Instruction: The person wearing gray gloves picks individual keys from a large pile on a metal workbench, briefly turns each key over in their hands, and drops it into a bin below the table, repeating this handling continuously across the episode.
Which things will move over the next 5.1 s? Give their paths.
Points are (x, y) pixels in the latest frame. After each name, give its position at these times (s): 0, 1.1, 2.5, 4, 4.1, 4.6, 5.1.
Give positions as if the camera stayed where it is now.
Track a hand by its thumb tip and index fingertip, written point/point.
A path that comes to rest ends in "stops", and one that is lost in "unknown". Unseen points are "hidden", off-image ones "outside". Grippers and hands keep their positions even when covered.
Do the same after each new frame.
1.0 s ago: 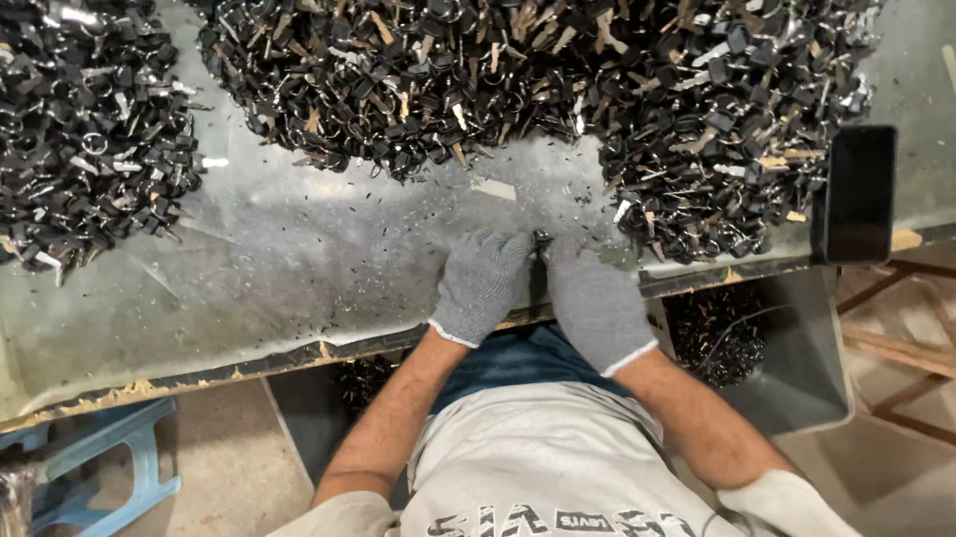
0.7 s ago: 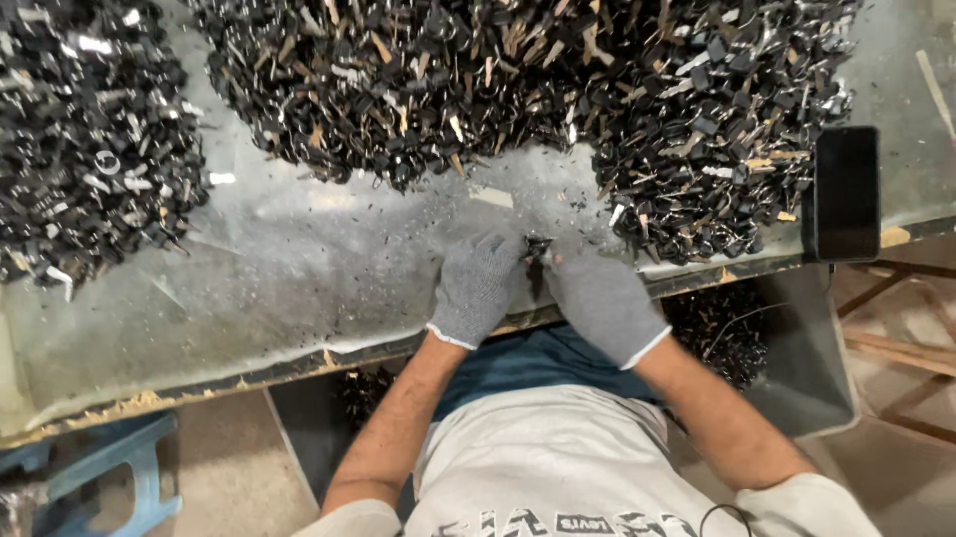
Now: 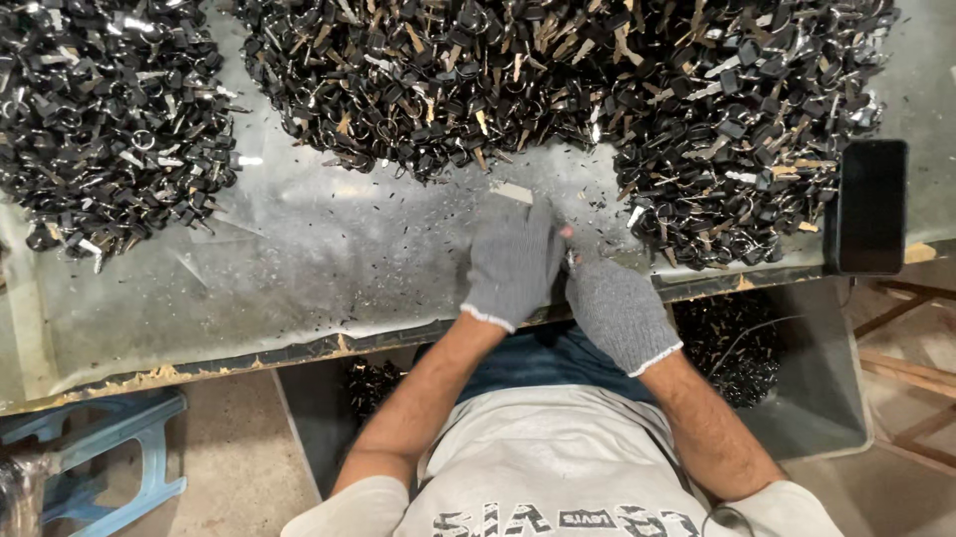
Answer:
black-headed key bunch: (569, 258) (555, 228) (545, 240) (545, 255) stops
left hand: (560, 236)/(543, 209) (531, 262)/(531, 244) (528, 265)/(529, 243) (520, 280)/(531, 259) (520, 278)/(532, 261) (528, 283)/(529, 263) (523, 286)/(522, 270)
right hand: (571, 286)/(580, 273) (571, 273)/(574, 252) (557, 266)/(571, 257) (556, 294)/(562, 286) (554, 293)/(558, 283) (552, 280)/(567, 272) (561, 283)/(571, 266)

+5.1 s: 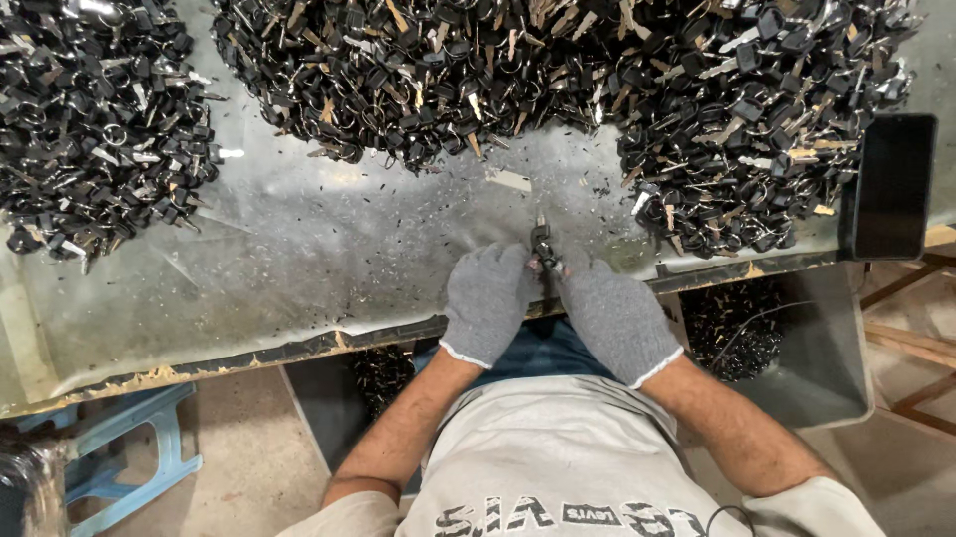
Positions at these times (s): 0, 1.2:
left hand: (523, 272)/(522, 256) (643, 255)/(654, 229)
right hand: (563, 270)/(573, 251) (557, 290)/(560, 269)

